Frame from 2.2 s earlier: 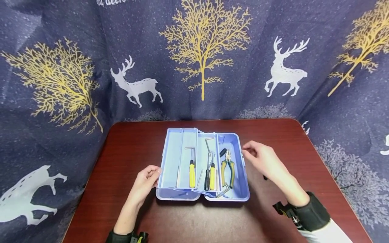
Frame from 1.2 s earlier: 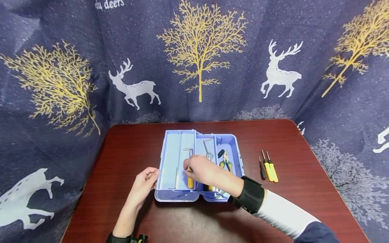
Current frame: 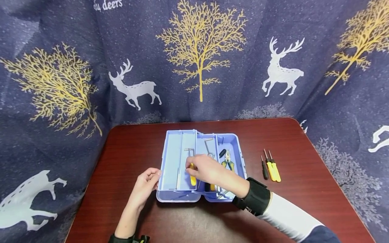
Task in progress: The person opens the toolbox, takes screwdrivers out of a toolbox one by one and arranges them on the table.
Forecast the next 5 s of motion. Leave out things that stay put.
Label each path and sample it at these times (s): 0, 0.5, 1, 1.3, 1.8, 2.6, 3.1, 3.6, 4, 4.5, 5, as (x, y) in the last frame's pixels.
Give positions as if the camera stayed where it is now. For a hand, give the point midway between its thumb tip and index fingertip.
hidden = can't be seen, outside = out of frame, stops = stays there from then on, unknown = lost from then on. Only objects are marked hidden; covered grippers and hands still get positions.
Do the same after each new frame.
yellow-handled screwdriver: (192, 171) (214, 171) (244, 167) (257, 165) (277, 164) (281, 169) stops
right hand: (186, 172) (208, 167) (240, 164) (254, 163) (279, 161) (284, 168) (282, 168) (282, 168) (281, 166) (250, 157) (210, 174)

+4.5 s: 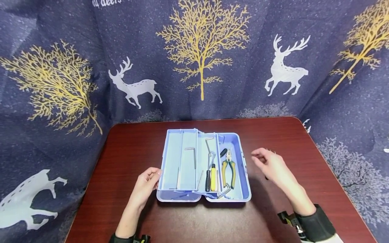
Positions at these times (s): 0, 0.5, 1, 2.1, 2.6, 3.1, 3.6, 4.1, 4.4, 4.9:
black-handled screwdriver: (208, 176) (208, 176) (206, 178) (214, 176) (248, 170) (288, 171) (286, 171) stops
right hand: (252, 157) (211, 175) (203, 181) (211, 177) (247, 171) (287, 170) stops

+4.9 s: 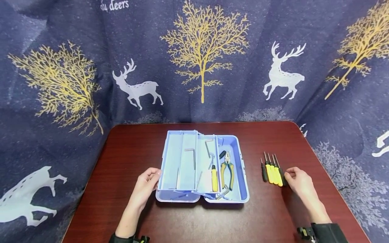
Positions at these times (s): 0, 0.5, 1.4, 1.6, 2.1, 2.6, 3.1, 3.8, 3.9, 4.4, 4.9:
yellow-handled screwdriver: (214, 175) (214, 175) (215, 176) (213, 176) (212, 176) (212, 174) (223, 173) (273, 178) (279, 177) (291, 179) (286, 175)
right hand: (287, 173) (263, 161) (213, 177) (212, 179) (207, 178) (208, 176) (219, 172) (271, 177) (279, 176) (295, 178) (289, 172)

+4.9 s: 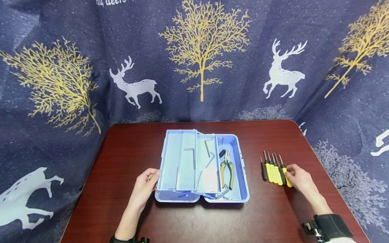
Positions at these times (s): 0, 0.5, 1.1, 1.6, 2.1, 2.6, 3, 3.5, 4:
right hand: (288, 171) (288, 169) (288, 170) (289, 168) (270, 153) (235, 141) (221, 148) (223, 156) (221, 155)

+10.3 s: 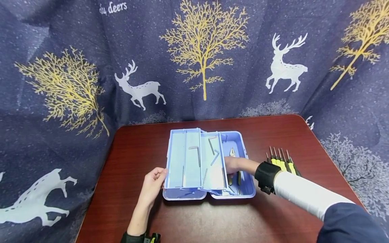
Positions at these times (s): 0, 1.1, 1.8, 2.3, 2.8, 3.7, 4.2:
black-handled screwdriver: hidden (236, 160) (260, 146) (295, 155) (297, 160) (300, 171) hidden
right hand: (222, 173) (233, 158) (261, 150) (296, 159) unknown

